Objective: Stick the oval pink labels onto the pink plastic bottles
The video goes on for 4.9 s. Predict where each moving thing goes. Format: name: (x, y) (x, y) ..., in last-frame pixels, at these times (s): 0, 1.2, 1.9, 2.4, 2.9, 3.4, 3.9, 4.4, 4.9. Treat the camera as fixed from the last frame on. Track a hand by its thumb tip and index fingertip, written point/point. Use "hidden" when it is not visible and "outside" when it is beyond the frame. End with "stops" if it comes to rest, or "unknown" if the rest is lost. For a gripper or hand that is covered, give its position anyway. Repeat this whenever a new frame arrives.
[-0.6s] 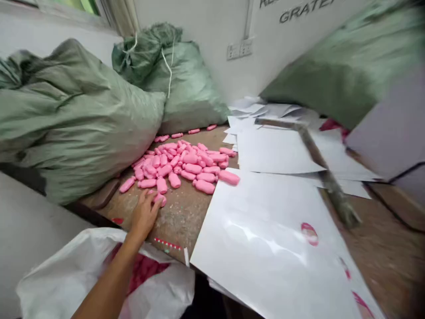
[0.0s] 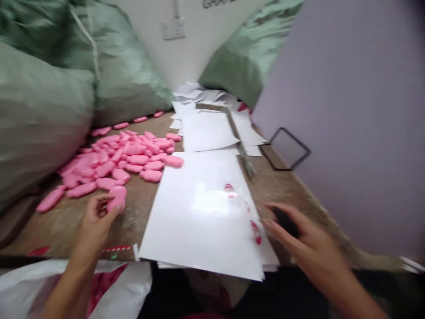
pink plastic bottle: (117, 198) (233, 201) (219, 178) (221, 198) (223, 237) (225, 237) (224, 237) (221, 236) (226, 240)
oval pink label: (230, 190) hidden (234, 192) (256, 217) (229, 245) stops
black craft knife: (286, 222) (248, 190) (248, 200) (275, 212) (252, 235) (251, 233) (251, 232) (249, 232) (257, 243)
left hand: (126, 202)/(118, 197) (231, 205)/(241, 202) (228, 180)/(222, 178) (234, 196)/(228, 190) (210, 208)/(224, 212) (214, 211)/(225, 211) (214, 213)/(225, 211) (227, 233)/(222, 211) (231, 231)/(228, 215)
right hand: (267, 216)/(264, 207) (243, 186)/(239, 189) (237, 196)/(231, 190) (255, 211)/(254, 209) (235, 231)/(238, 216) (234, 229)/(237, 216) (234, 229)/(236, 218) (235, 230)/(233, 219) (249, 238)/(237, 225)

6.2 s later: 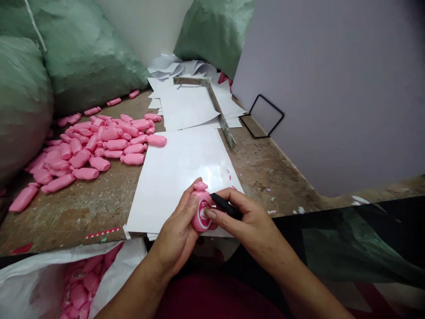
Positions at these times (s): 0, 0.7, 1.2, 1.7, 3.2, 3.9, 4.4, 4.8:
pink plastic bottle: (202, 208) (205, 204) (200, 200) (205, 203) (205, 203) (206, 202) (204, 202) (207, 206)
oval pink label: (205, 214) (209, 212) (218, 207) (211, 209) (210, 206) (211, 206) (209, 205) (209, 210)
black craft knife: (226, 206) (234, 200) (241, 193) (231, 197) (232, 194) (229, 196) (224, 196) (244, 192)
left hand: (198, 192)/(203, 184) (203, 190)/(208, 183) (192, 185)/(203, 181) (196, 187)/(207, 182) (200, 187)/(209, 182) (207, 191)/(213, 183) (220, 212)/(212, 184) (220, 217)/(214, 189)
right hand: (207, 208)/(209, 209) (211, 204)/(215, 209) (218, 197)/(224, 202) (212, 198)/(220, 182) (212, 196)/(221, 183) (212, 197)/(218, 184) (209, 198)/(213, 184) (225, 192)/(224, 186)

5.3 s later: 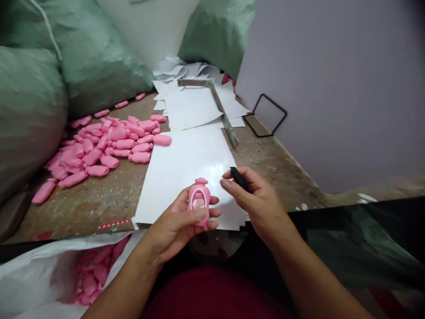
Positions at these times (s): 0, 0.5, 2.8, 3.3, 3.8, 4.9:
pink plastic bottle: (162, 140) (162, 140) (178, 124) (179, 127) (172, 119) (181, 178)
black craft knife: (240, 180) hidden (215, 95) (191, 126) (180, 124) (213, 194)
nearly empty white backing sheet: (190, 175) (191, 179) (187, 91) (191, 105) stops
left hand: (213, 208)/(208, 185) (47, 255)/(39, 236) unknown
right hand: (222, 180)/(226, 181) (229, 222)/(212, 211) (208, 100)/(209, 98) (190, 127)/(191, 123) (176, 124)/(175, 119) (211, 193)/(208, 195)

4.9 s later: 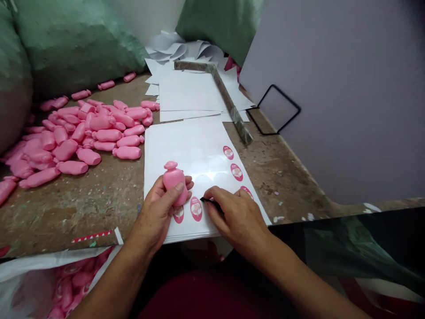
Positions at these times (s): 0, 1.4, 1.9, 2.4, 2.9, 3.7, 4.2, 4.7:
pink plastic bottle: (175, 184) (179, 189) (196, 209) (195, 208) (195, 207) (177, 210) hidden hidden
pink plastic bottle: (127, 152) (127, 152) (127, 152) (127, 152) (127, 152) (127, 152) (127, 152) (117, 154)
oval pink label: (196, 209) (202, 213) (200, 217) (197, 214) (199, 216) (177, 214) hidden hidden
left hand: (184, 181)/(180, 175) (185, 181)/(186, 178) (180, 183)/(203, 186) (181, 186)/(200, 186) (199, 200)/(201, 186) (171, 200)/(178, 191) (99, 188)/(104, 174) (128, 161)/(131, 156)
right hand: (210, 202)/(206, 203) (208, 201)/(217, 209) (205, 205)/(211, 214) (202, 202)/(211, 213) (204, 202)/(214, 213) (212, 199)/(216, 208) (206, 199)/(207, 203) (205, 201)/(199, 202)

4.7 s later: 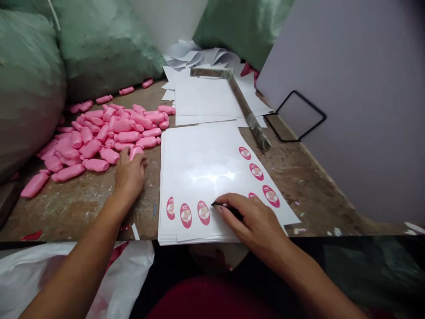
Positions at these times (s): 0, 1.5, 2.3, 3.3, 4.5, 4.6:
pink plastic bottle: (136, 154) (182, 183) (184, 184) (206, 212) stops
oval pink label: (203, 213) (203, 213) (203, 213) (210, 220) stops
black craft knife: (228, 209) (220, 208) (219, 208) hidden hidden hidden
left hand: (146, 161)/(148, 157) (184, 175)/(187, 173) (185, 176)/(189, 176) (192, 187)/(213, 187) (207, 195)/(215, 189) (210, 197)/(216, 190)
right hand: (221, 205)/(214, 205) (210, 203)/(213, 207) (206, 204)/(213, 206) (217, 211)/(224, 221) (214, 207)/(224, 218) (215, 207)/(224, 218)

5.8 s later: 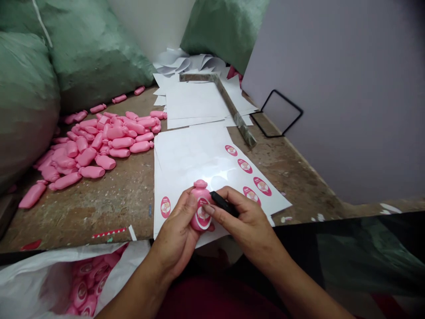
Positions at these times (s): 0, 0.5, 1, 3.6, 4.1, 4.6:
pink plastic bottle: (92, 172) (92, 172) (92, 172) hidden (169, 184) (171, 183)
black craft knife: (224, 204) (227, 197) (223, 195) (191, 210) (195, 202) (194, 203)
white sheet with pink labels: (207, 179) (207, 179) (207, 179) (198, 180) (201, 175) (201, 175)
left hand: (197, 191)/(204, 185) (186, 186)/(203, 182) (185, 185)/(204, 181) unknown
right hand: (204, 204)/(211, 211) (207, 200)/(207, 202) (203, 201)/(205, 201) (188, 206)/(181, 208) (189, 199)/(188, 202) (188, 199)/(189, 204)

